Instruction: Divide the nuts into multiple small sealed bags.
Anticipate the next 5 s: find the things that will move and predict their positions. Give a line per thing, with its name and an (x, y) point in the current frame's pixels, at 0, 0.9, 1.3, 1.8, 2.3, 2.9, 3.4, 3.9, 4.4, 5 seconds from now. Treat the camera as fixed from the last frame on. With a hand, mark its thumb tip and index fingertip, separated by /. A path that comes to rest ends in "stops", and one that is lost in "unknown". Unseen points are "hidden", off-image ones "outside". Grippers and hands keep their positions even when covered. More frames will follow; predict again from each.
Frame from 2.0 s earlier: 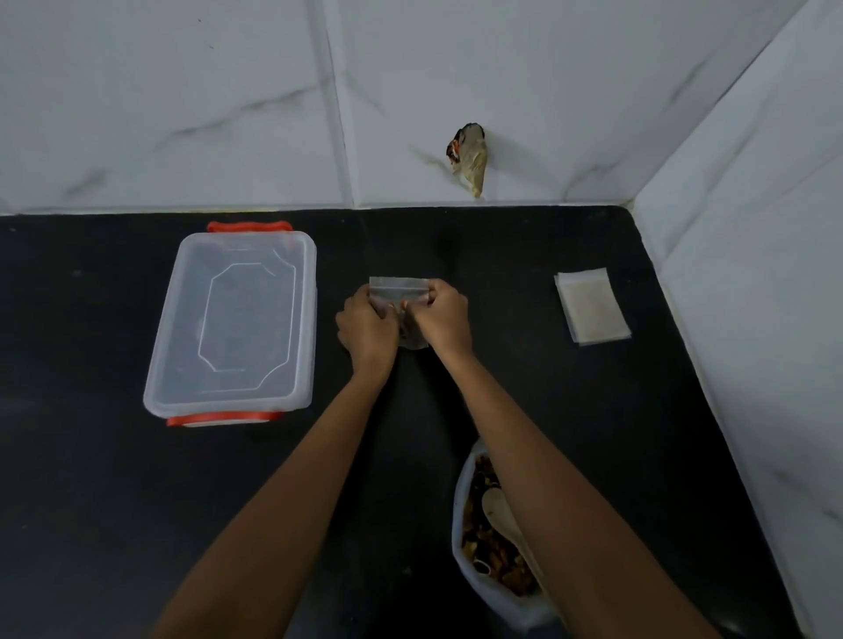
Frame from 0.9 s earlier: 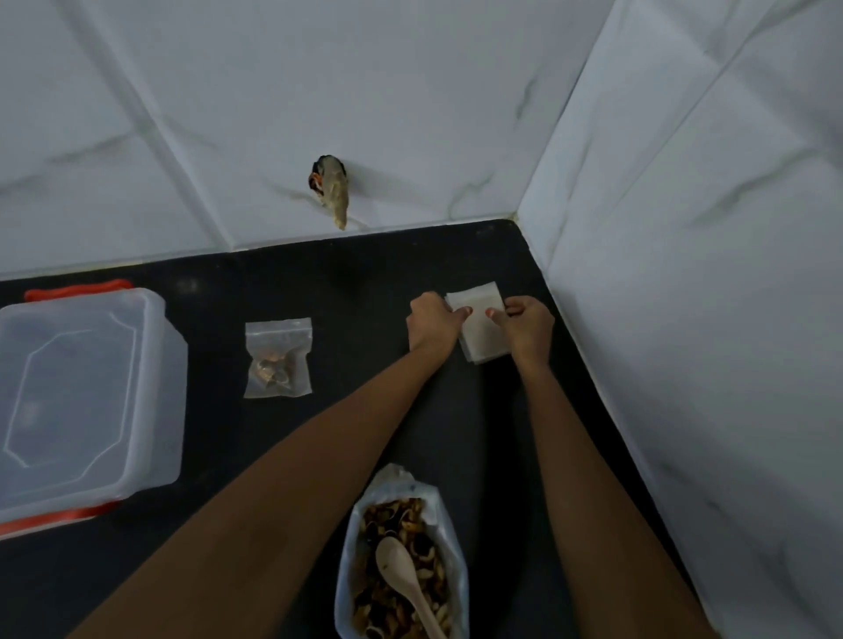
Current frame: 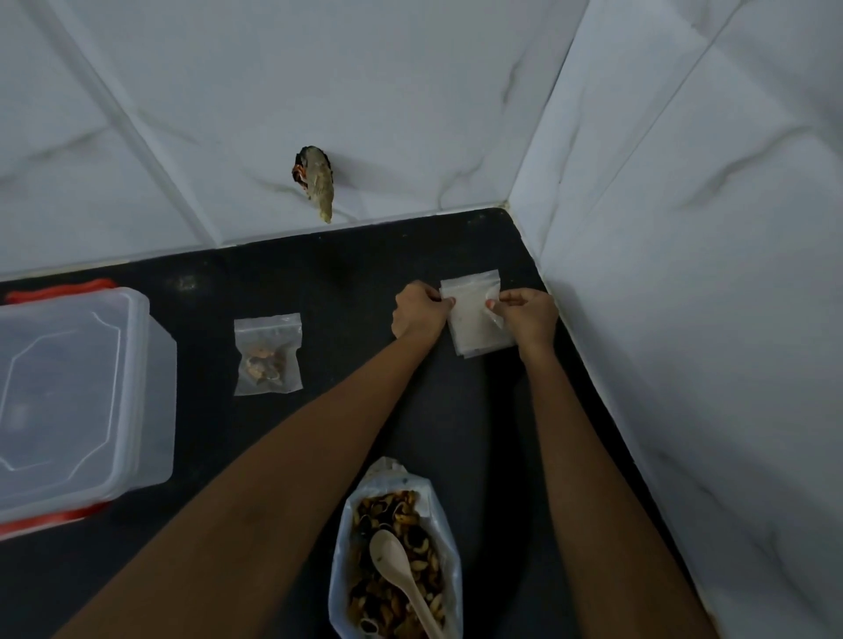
small clear zip bag: (474, 312) (465, 331) (374, 521) outside outside outside outside outside outside outside
left hand: (452, 296)/(441, 296) (429, 317)/(436, 320) (335, 486)/(343, 490) (242, 610)/(267, 571) outside outside outside outside/(305, 591) outside outside
right hand: (486, 302)/(497, 295) (486, 319)/(495, 304) (407, 469)/(412, 449) outside outside outside outside/(275, 602) (312, 620)/(307, 625) outside outside

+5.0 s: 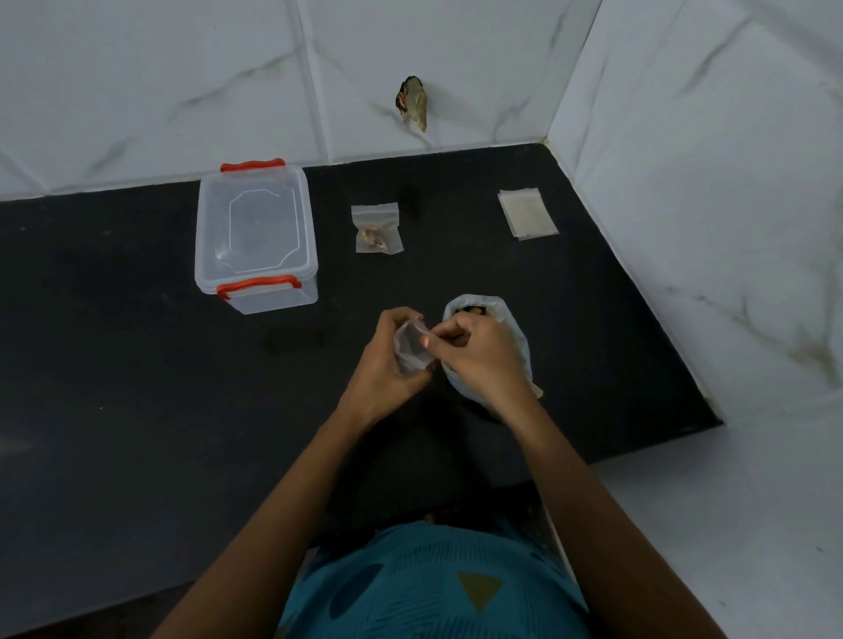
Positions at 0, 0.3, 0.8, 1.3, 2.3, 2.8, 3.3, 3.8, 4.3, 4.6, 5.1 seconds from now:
small clear zip bag: (414, 347) (410, 344) (427, 365) (435, 374) (440, 375) (437, 382) (440, 394) (439, 396) (440, 399) (441, 397) (424, 381)
wooden spoon: (536, 390) (520, 378) (497, 360) (516, 350) (499, 357) (510, 357) (509, 366) (517, 372) (509, 377) (508, 374) (516, 370)
left hand: (438, 366)/(423, 317) (431, 362)/(421, 316) (444, 385)/(444, 337) (451, 396)/(455, 349) (458, 395)/(460, 353) (454, 405)/(459, 361) (454, 415)/(463, 378) (455, 417)/(464, 378) (454, 419)/(463, 380) (457, 419)/(465, 380) (442, 402)/(442, 352)
right hand: (425, 335)/(427, 332) (461, 331)/(457, 329) (510, 365)/(515, 356) (522, 349)/(522, 339) (507, 348)/(500, 351) (516, 350)/(511, 345) (518, 358)/(511, 357) (531, 364)/(525, 365) (522, 368)/(515, 370) (517, 365)/(510, 364) (532, 362)/(527, 363)

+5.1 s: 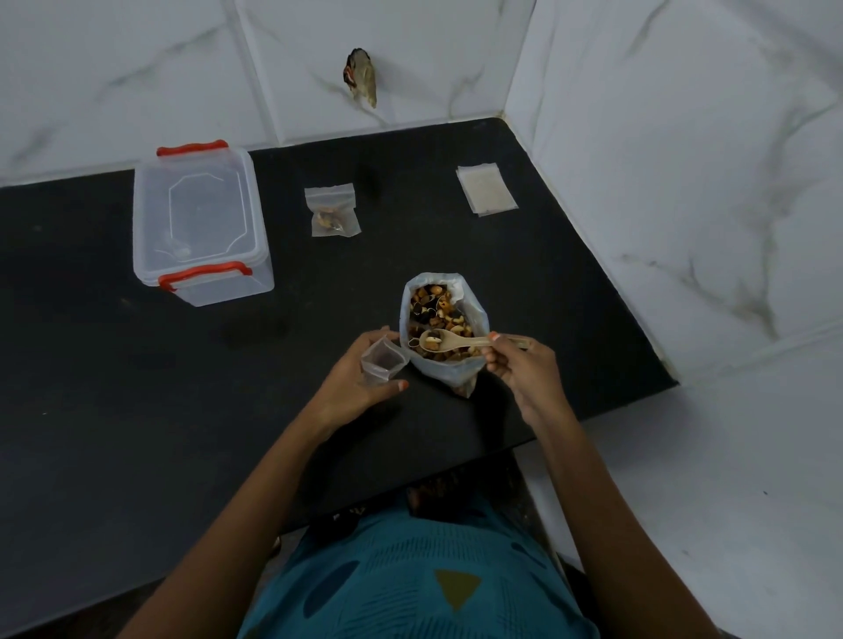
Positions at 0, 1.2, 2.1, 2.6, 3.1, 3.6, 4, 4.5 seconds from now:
small clear zip bag: (383, 361) (388, 334) (393, 349) (402, 351) (404, 351) (403, 352) (401, 352) (397, 351)
wooden spoon: (472, 343) (417, 338) (492, 327) (483, 329) (476, 330) (455, 322) (453, 331) (443, 335)
left hand: (404, 381)/(400, 332) (425, 348)/(400, 307) (415, 368)/(399, 321) (422, 369)/(412, 326) (423, 369)/(414, 324) (422, 371)/(413, 327) stops
right hand: (490, 335)/(485, 336) (422, 351)/(419, 338) (499, 329)/(494, 321) (488, 332)/(483, 321) (484, 327)/(478, 321) (467, 315)/(463, 313) (464, 324)/(457, 324) (449, 334)/(444, 328)

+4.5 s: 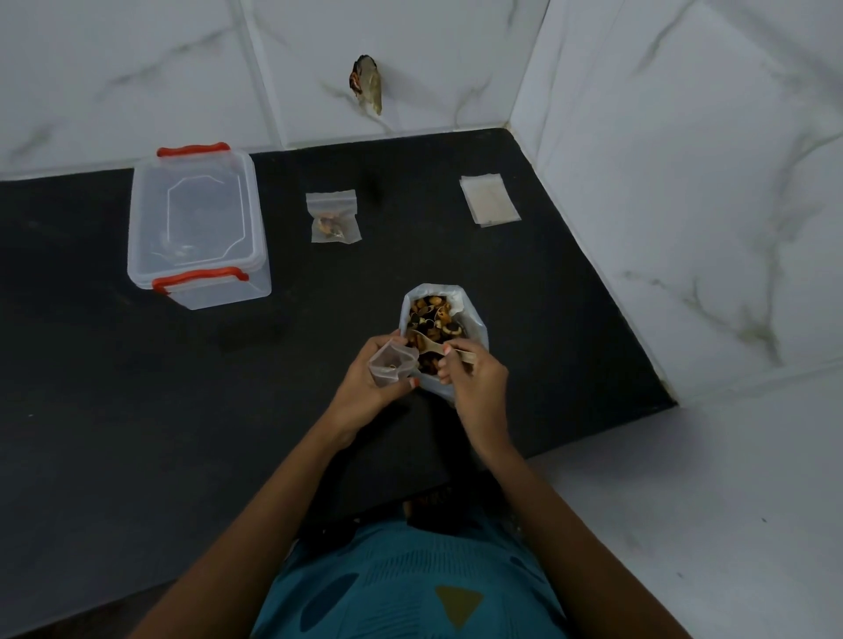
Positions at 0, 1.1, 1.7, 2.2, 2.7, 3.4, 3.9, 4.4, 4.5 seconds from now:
small clear zip bag: (393, 364) (395, 350) (393, 343) (396, 344) (380, 361) (390, 372) stops
wooden spoon: (440, 349) (452, 340) (432, 344) (438, 348) (477, 338) (451, 359) (460, 352) (456, 348) (450, 344)
left hand: (417, 382)/(409, 344) (423, 371)/(400, 317) (425, 365)/(401, 316) (426, 363)/(404, 317) (404, 380)/(391, 334) (407, 392)/(402, 346) stops
right hand: (447, 348)/(442, 341) (469, 334)/(461, 332) (438, 351)/(432, 333) (444, 360)/(437, 343) (489, 334)/(485, 331) (459, 353)/(454, 346) (474, 348)/(467, 350) (470, 343)/(461, 344) (463, 339)/(454, 340)

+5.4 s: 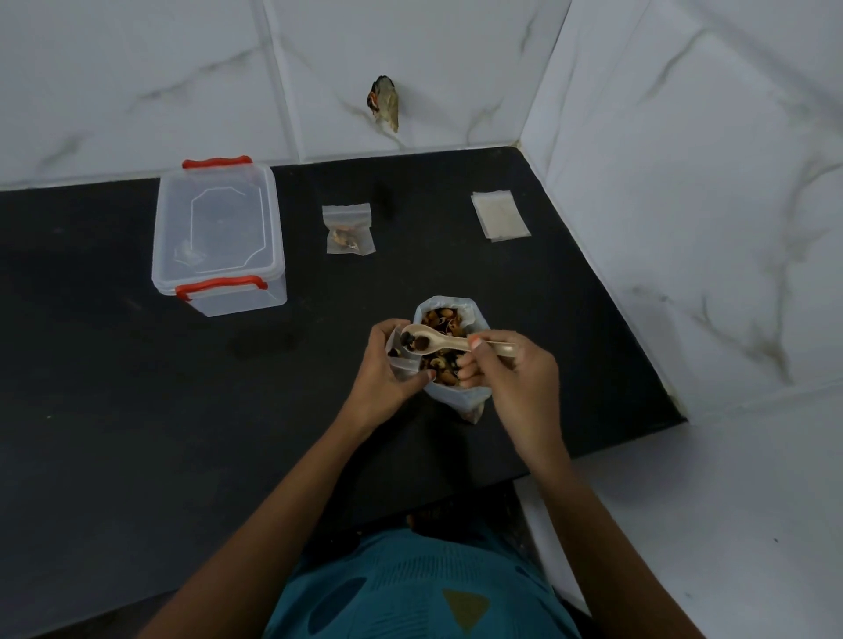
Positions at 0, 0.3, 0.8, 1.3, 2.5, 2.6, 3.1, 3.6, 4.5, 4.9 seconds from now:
small clear zip bag: (402, 354) (401, 343) (404, 342) (411, 343) (422, 338) (423, 337) (417, 331) (408, 326) stops
wooden spoon: (457, 344) (429, 343) (448, 347) (445, 354) (473, 346) (475, 343) (456, 347) (460, 336) (456, 340) (470, 331)
left hand: (431, 372)/(411, 324) (439, 360)/(408, 312) (439, 360)/(412, 313) (441, 361)/(416, 312) (449, 354)/(429, 302) (450, 353)/(429, 301) (451, 344)/(426, 290) (435, 341)/(414, 285) (428, 342)/(415, 289) (432, 341)/(418, 291)
right hand: (472, 339)/(465, 336) (434, 365)/(431, 347) (459, 359)/(456, 333) (458, 376)/(453, 355) (484, 367)/(476, 347) (486, 361)/(479, 340) (471, 366)/(464, 350) (473, 348)/(469, 331) (474, 357)/(470, 339) (488, 337)/(484, 328)

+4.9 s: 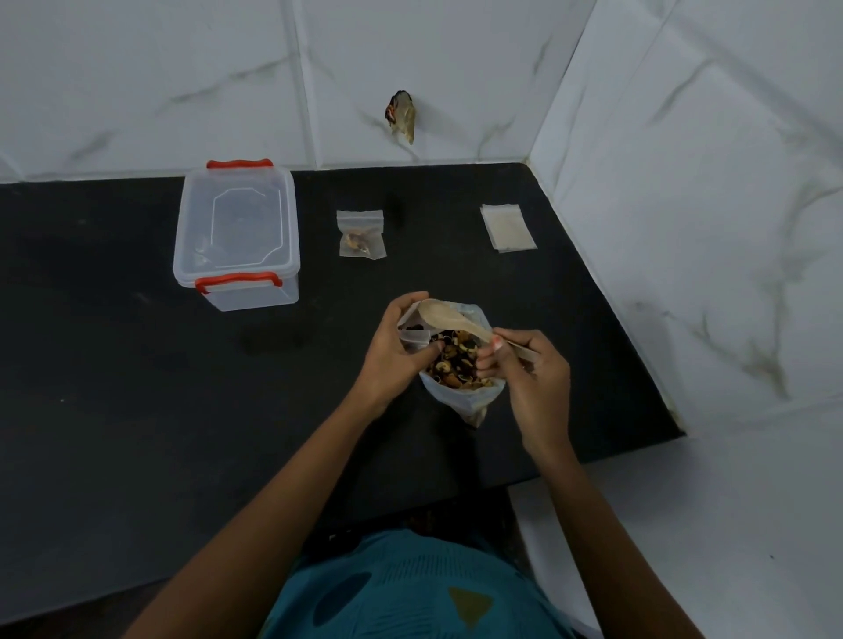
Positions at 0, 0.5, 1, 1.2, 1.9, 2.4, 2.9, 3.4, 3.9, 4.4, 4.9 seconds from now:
small clear zip bag: (415, 331) (405, 330) (423, 329) (430, 327) (452, 336) (456, 336) (445, 318) (443, 312) (437, 319) (433, 310) (433, 299)
wooden spoon: (479, 332) (483, 356) stops
left hand: (440, 343)/(429, 293) (426, 353)/(408, 297) (449, 355)/(427, 296) (466, 350)/(426, 290) (432, 304)/(437, 295) (443, 312)/(431, 269) (425, 292)/(406, 250) (422, 286)/(406, 246) (435, 286)/(410, 246) (426, 279)/(431, 265) (411, 278)/(418, 261)
right hand: (496, 339)/(492, 331) (496, 355)/(500, 348) (468, 335)/(475, 325) (434, 344)/(437, 326) (467, 312)/(468, 287) (464, 312)/(472, 310) (465, 301)/(464, 290) (461, 294)/(458, 281) (450, 287)/(451, 278) (446, 278)/(446, 270) (458, 273)/(456, 265)

